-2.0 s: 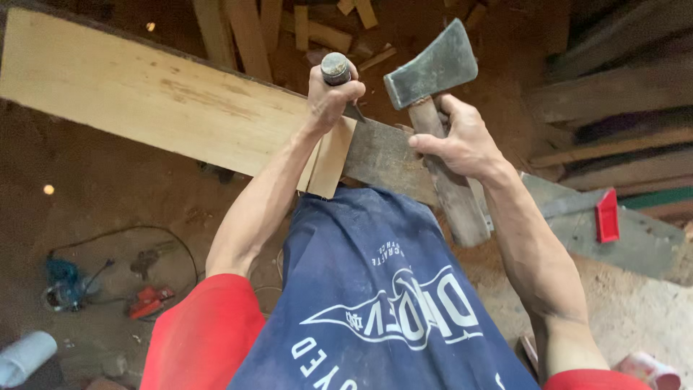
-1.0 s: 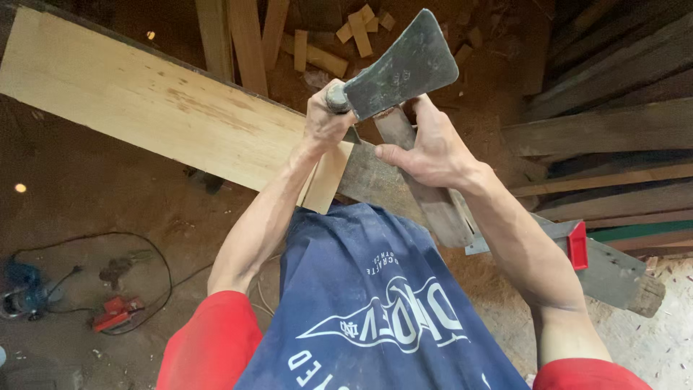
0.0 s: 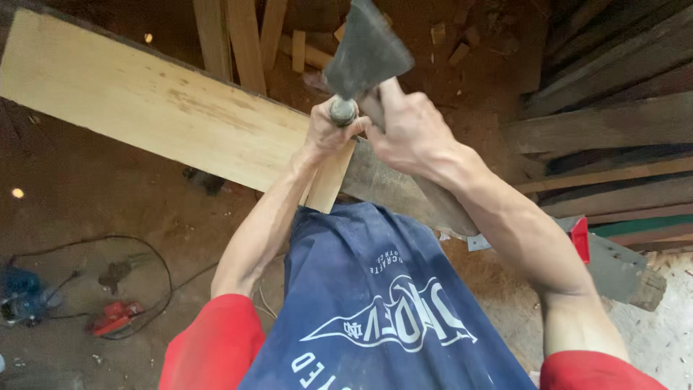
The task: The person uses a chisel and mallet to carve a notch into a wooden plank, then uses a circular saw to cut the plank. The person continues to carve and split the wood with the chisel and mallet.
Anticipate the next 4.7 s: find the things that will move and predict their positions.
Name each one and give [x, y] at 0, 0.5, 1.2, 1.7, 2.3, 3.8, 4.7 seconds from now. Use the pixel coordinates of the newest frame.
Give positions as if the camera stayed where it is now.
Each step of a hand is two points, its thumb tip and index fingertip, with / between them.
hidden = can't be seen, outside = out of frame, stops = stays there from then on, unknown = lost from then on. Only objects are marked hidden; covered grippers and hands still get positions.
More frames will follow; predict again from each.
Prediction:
hatchet with wooden handle: [377, 103] [409, 124] [398, 167] [355, 166] [372, 167] [343, 162] [341, 169]
wood chisel: [343, 116] [319, 98] [264, 190] [258, 176] [276, 185] [288, 163] [289, 156]
wide pale wooden plank: [173, 108] [173, 108] [243, 145] [236, 133] [235, 172] stops
left hand: [368, 121]/[356, 115] [339, 76]/[328, 86] [285, 178]/[267, 191] [275, 165]/[264, 175] [295, 163]/[284, 165] [298, 145]/[294, 149] [297, 142]/[296, 143]
right hand: [376, 124]/[381, 92] [394, 142]/[403, 98] [388, 191]/[383, 167] [349, 177]/[353, 160] [362, 181]/[364, 159] [317, 165]/[302, 145] [268, 152]/[270, 131]

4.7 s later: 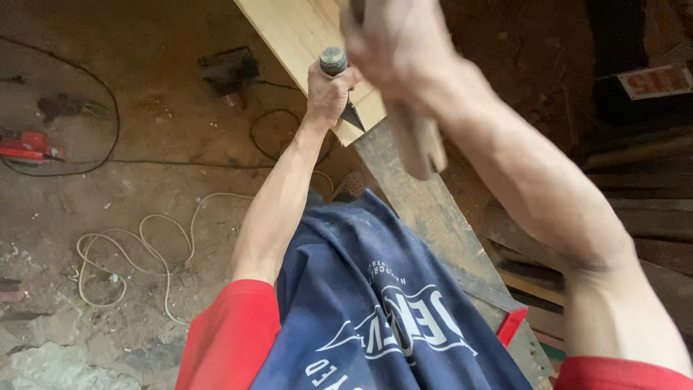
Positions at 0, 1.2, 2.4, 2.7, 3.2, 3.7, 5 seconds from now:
hatchet with wooden handle: [403, 97] [404, 87] [402, 63] [406, 49] [413, 68] [468, 72] [418, 137]
wood chisel: [339, 81] [346, 82] [351, 88] [349, 90] [352, 90] [351, 92] [369, 111]
left hand: [355, 74]/[353, 74] [357, 71]/[363, 73] [357, 74]/[358, 77] [361, 81]/[359, 80] [367, 79]/[366, 84] [362, 82]/[360, 87] [397, 103]/[382, 105]
right hand: [356, 31]/[368, 16] [363, 55]/[388, 17] [382, 52]/[401, 27] [389, 56]/[409, 15] [386, 79]/[402, 56] [430, 27]/[443, 8] [406, 141]/[414, 140]

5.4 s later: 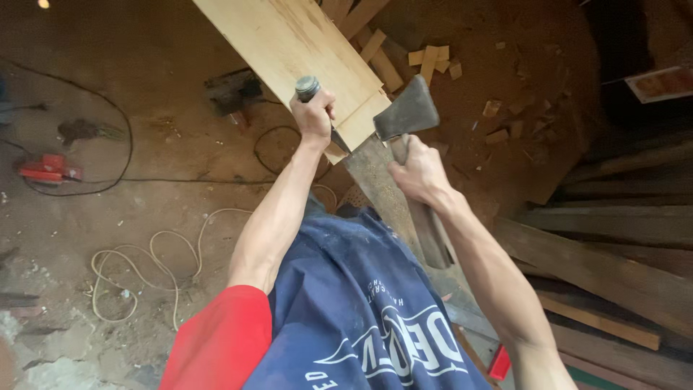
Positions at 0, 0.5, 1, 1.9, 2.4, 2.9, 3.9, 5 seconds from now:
hatchet with wooden handle: [409, 152] [389, 150] [385, 152] [385, 146] [383, 158] [383, 158] [383, 158] [383, 152]
wood chisel: [316, 105] [358, 145] [362, 145] [405, 156] [435, 193] [347, 153] [221, 171] [286, 105]
try square with red handle: [485, 340] [485, 340] [485, 340] [485, 340] [490, 322] [553, 278] [312, 143] hidden
left hand: [328, 95]/[326, 99] [360, 122]/[355, 126] [383, 136]/[370, 138] [415, 169]/[412, 146] [441, 207]/[437, 192] [368, 155]/[358, 153] [218, 159]/[226, 156] [314, 104]/[267, 95]
right hand: [395, 165]/[404, 152] [379, 161]/[384, 151] [375, 162]/[385, 157] [395, 189]/[410, 177] [455, 299]/[465, 325] [525, 282]/[521, 291] [320, 160]/[318, 161] [377, 172]/[390, 149]

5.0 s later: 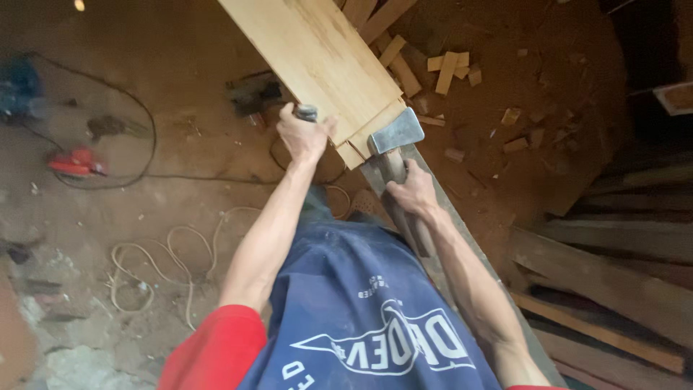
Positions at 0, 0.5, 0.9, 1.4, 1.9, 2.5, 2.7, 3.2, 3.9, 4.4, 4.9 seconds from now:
hatchet with wooden handle: [398, 163] [391, 151] [404, 173] [429, 168] [429, 163] [395, 126] [376, 127] [375, 136] [419, 140] [431, 112] [490, 126]
wood chisel: [306, 115] [302, 113] [337, 114] [351, 122] [334, 121] [344, 121] [340, 126] [334, 128] [383, 138] [404, 135] [451, 157]
wide pale wooden plank: [314, 63] [302, 48] [299, 62] [299, 62] [299, 62] [299, 62] [299, 62] [299, 62] [299, 62] [300, 46] [296, 44]
left hand: [333, 114]/[289, 105] [319, 109]/[306, 107] [354, 116]/[350, 112] [371, 128]/[350, 99] [363, 113]/[347, 117] [363, 113]/[356, 113] [353, 119]/[352, 100] [347, 117]/[350, 111] [411, 169]/[401, 127] [338, 104]/[309, 99] [282, 146]/[262, 109]
right hand: [392, 182]/[406, 160] [379, 172]/[394, 154] [390, 191]/[395, 167] [411, 199]/[418, 171] [411, 196]/[419, 164] [388, 157]/[395, 119] [386, 156]/[387, 127] [389, 168]/[394, 147] [427, 134]/[401, 116] [403, 123]/[406, 111] [450, 154]/[460, 132]

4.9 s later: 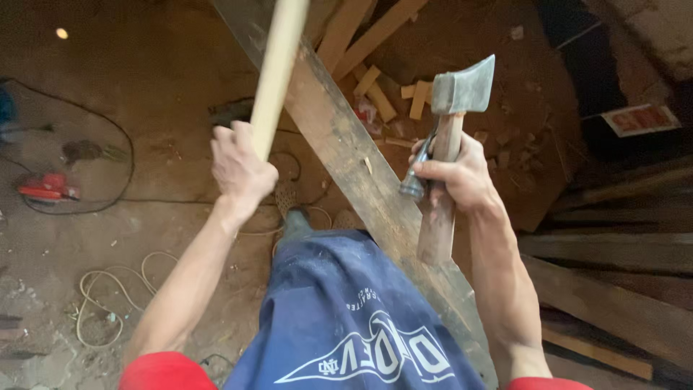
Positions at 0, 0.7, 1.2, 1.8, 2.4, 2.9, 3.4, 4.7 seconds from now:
hatchet with wooden handle: [449, 143] [368, 119] [356, 116] [384, 155] [403, 181] [439, 192] [445, 168] [386, 191]
wood chisel: [418, 171] [342, 140] [328, 144] [358, 182] [377, 174] [354, 115] [382, 129] [331, 151]
wide pale wooden plank: [277, 70] [293, 89] [278, 86] [313, 122] [305, 94] stops
left hand: [263, 164]/[245, 128] [236, 108]/[203, 125] [259, 63]/[217, 62] [290, 105]/[252, 102] [382, 183]/[382, 157] [381, 111]/[371, 107] [398, 138]/[393, 132] [346, 151]/[336, 143]
right hand: [417, 168]/[425, 149] [340, 129]/[346, 119] [324, 131]/[331, 125] [357, 169]/[361, 161] [391, 169]/[385, 175] [425, 181]/[427, 188] [424, 178]/[446, 154] [379, 213]/[382, 194]

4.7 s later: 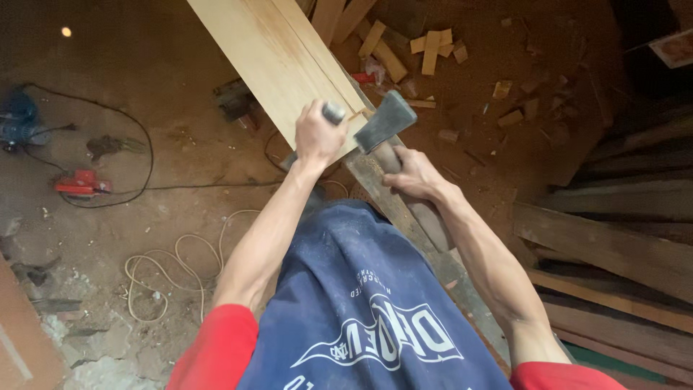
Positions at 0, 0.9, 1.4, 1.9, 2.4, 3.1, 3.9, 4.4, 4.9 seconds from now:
hatchet with wooden handle: [392, 157] [389, 174] [389, 174] [385, 164] [379, 136] [397, 171] [418, 140] [396, 143] [398, 137]
wood chisel: [327, 119] [339, 125] [338, 127] [285, 131] [291, 118] [298, 108] [333, 111] [336, 103] [336, 103]
wide pale wooden plank: [276, 63] [276, 63] [276, 63] [269, 75] [270, 67] [280, 87] stops
small wood sliver: [355, 113] [362, 111] [396, 89] hidden hidden hidden hidden hidden hidden
left hand: [343, 118]/[332, 110] [365, 153]/[344, 105] [366, 152]/[346, 108] [304, 133]/[292, 132] [311, 120]/[294, 118] [319, 92]/[311, 90] [362, 104]/[349, 105] [340, 86]/[343, 81] [354, 100]/[346, 85]
right hand: [384, 182]/[387, 161] [370, 114]/[367, 109] [391, 89]/[422, 62] [378, 179]/[387, 157] [369, 150]/[381, 138] [382, 186]/[388, 171] [400, 176]/[412, 141] [380, 184]/[392, 146] [381, 176]/[393, 137]

